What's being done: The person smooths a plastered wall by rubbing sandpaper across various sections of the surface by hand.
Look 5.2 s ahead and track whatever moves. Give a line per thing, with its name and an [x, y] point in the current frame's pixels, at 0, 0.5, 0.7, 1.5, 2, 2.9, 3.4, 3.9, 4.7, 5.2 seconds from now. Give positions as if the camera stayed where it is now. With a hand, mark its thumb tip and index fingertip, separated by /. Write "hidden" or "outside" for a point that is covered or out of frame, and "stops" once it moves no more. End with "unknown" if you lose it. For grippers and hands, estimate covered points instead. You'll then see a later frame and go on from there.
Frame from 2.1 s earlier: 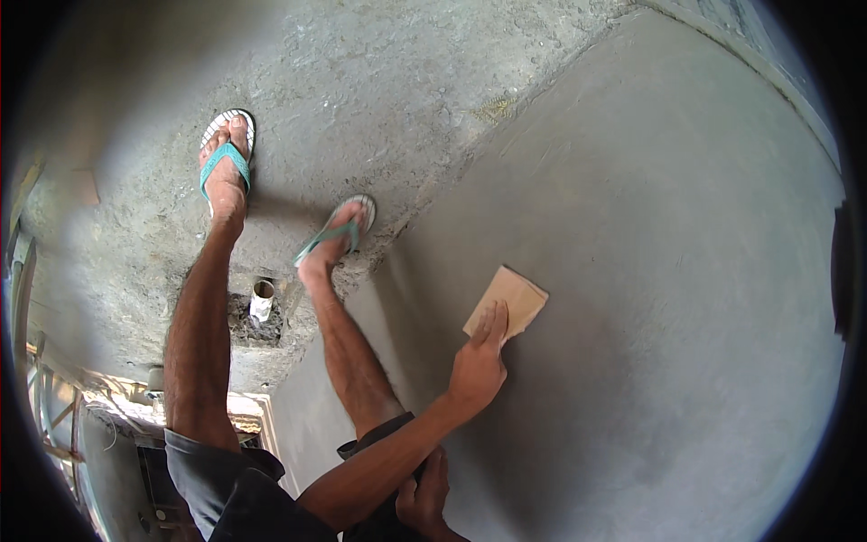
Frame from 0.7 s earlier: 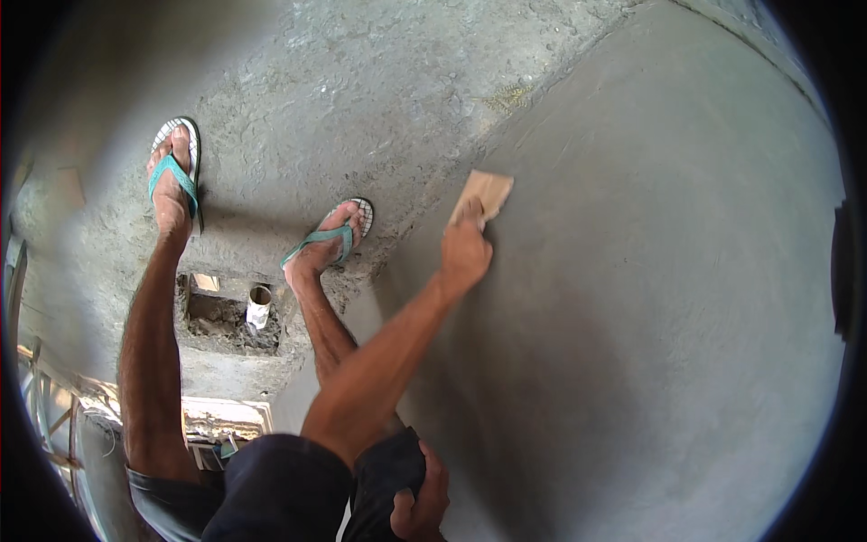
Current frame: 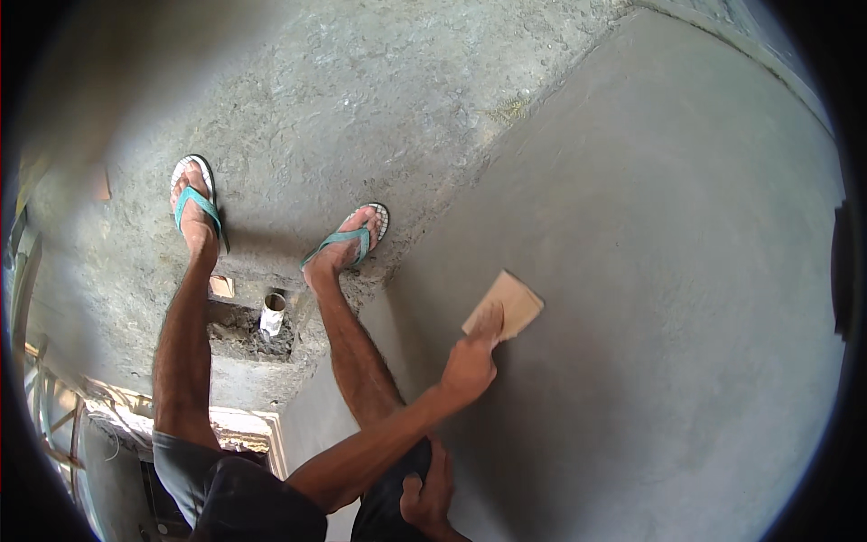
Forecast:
folded tan sandpaper: [505, 306] [506, 312] [472, 246] [445, 217] [439, 230] [437, 250] [438, 339] [412, 253] [424, 350] [408, 303]
left hand: [481, 347]/[496, 299] [484, 358]/[498, 312] [465, 288]/[465, 248] [437, 241]/[439, 222] [431, 265]/[433, 239] [431, 276]/[435, 258] [419, 371]/[429, 340] [404, 280]/[406, 257] [409, 376]/[416, 348] [395, 333]/[401, 309]
right hand: [409, 475]/[431, 435] [417, 479]/[437, 438] [408, 481]/[427, 439] [384, 478]/[405, 442] [386, 478]/[401, 440] [348, 492]/[372, 462] [321, 474]/[347, 454] [317, 466]/[342, 445] [337, 465]/[360, 439] [331, 467]/[352, 441]

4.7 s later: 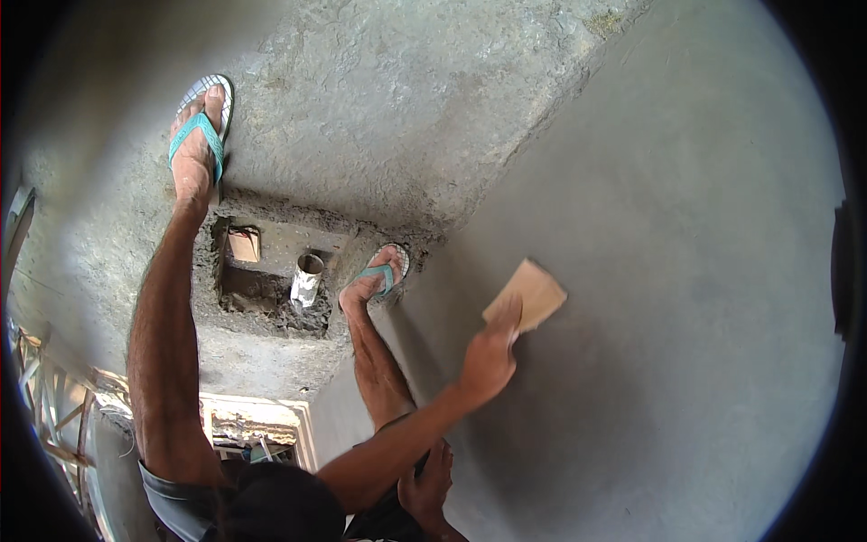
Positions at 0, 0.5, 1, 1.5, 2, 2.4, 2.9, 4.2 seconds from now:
folded tan sandpaper: [526, 297] [492, 245] [467, 224] [457, 226] [439, 262] [475, 320] [473, 256] [497, 281]
left hand: [504, 335]/[518, 293] [475, 285]/[484, 252] [452, 268]/[460, 239] [446, 263]/[448, 237] [435, 294]/[434, 271] [459, 347]/[465, 317] [458, 292]/[468, 263] [486, 314]/[493, 294]
right hand: [403, 465]/[433, 428] [395, 469]/[423, 431] [384, 468]/[411, 431] [384, 472]/[413, 437] [380, 467]/[410, 433] [392, 471]/[420, 434] [388, 469]/[416, 434] [397, 464]/[426, 429]

